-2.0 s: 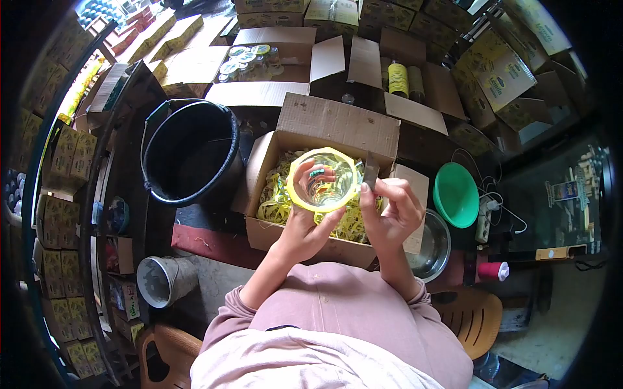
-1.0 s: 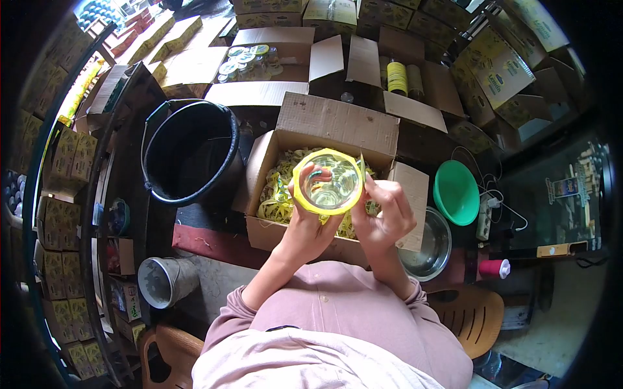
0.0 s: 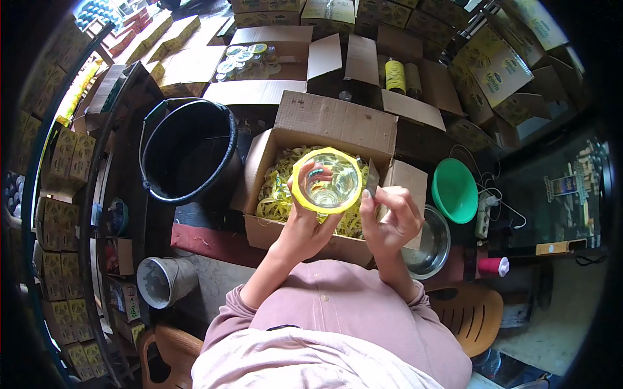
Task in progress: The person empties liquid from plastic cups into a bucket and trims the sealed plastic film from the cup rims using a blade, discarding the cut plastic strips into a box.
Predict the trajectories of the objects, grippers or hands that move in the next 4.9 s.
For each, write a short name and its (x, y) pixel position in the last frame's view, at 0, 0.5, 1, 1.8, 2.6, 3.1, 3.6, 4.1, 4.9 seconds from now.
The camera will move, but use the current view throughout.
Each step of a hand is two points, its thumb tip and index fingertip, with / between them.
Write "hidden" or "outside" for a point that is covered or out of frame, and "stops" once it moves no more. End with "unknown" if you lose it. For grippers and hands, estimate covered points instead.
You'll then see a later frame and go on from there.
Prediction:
clear plastic cup with yellow rim: (327, 181) (332, 188) (333, 192) (338, 206) (335, 211) (338, 216) (330, 186) (333, 192) (332, 193)
left hand: (340, 211)/(312, 164) (339, 216)/(302, 171) (342, 224)/(325, 173) (352, 235)/(340, 180) (344, 243)/(340, 187) (342, 248)/(345, 193) (345, 216)/(329, 163) (348, 221)/(328, 169) (349, 223)/(332, 166)

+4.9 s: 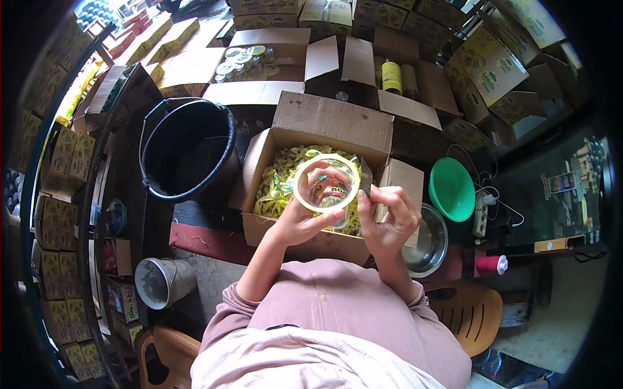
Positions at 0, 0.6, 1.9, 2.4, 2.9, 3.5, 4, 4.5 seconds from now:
metal cutter blade: (365, 178) (361, 170) (371, 177) (377, 171) (370, 174) (370, 174) (368, 179) (373, 168)

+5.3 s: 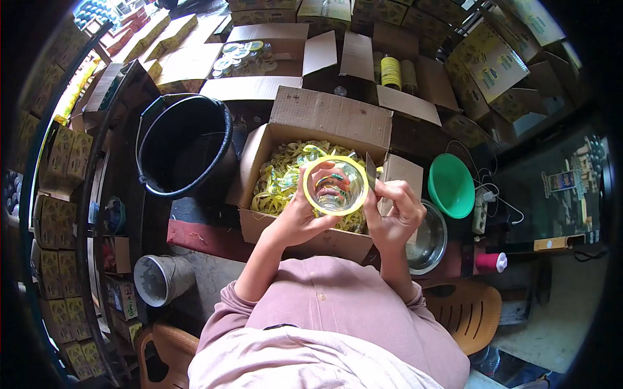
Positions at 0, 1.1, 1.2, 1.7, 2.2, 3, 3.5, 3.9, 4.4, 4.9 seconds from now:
metal cutter blade: (371, 171) (364, 169) (364, 167) (367, 169) (372, 167) (371, 177) (371, 183) (371, 179) (374, 183) (373, 184)
left hand: (340, 215)/(315, 152) (344, 219)/(331, 166) (344, 219)/(328, 166) (343, 215)/(320, 168) (339, 220)/(334, 160) (342, 228)/(336, 173) (343, 214)/(330, 162) (348, 218)/(328, 163) (349, 222)/(330, 163) (348, 223)/(331, 164)
right hand: (369, 190)/(374, 183) (365, 189)/(370, 182) (364, 188)/(369, 181) (366, 191)/(371, 188) (368, 190)/(374, 185) (366, 197)/(373, 191) (365, 199)/(373, 197) stops

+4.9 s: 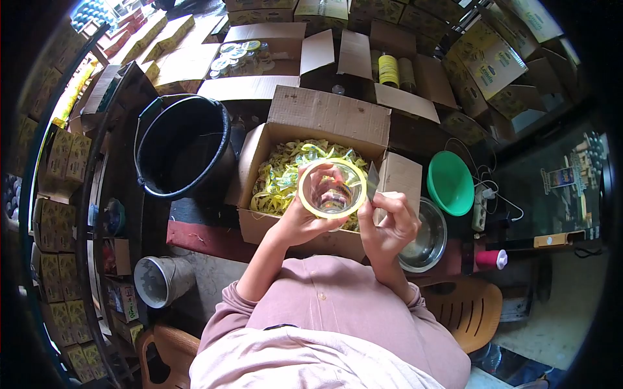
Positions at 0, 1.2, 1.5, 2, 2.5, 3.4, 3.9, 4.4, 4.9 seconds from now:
metal cutter blade: (372, 182) (368, 170) (372, 173) (366, 180) (369, 178) (372, 176) (362, 179) (364, 192) (372, 187)
left hand: (347, 222)/(329, 162) (344, 230)/(341, 173) (337, 211)/(329, 162) (337, 209)/(331, 159) (346, 216)/(331, 163) (343, 224)/(337, 172) (343, 230)/(337, 170) (342, 231)/(335, 173) (341, 224)/(331, 168)

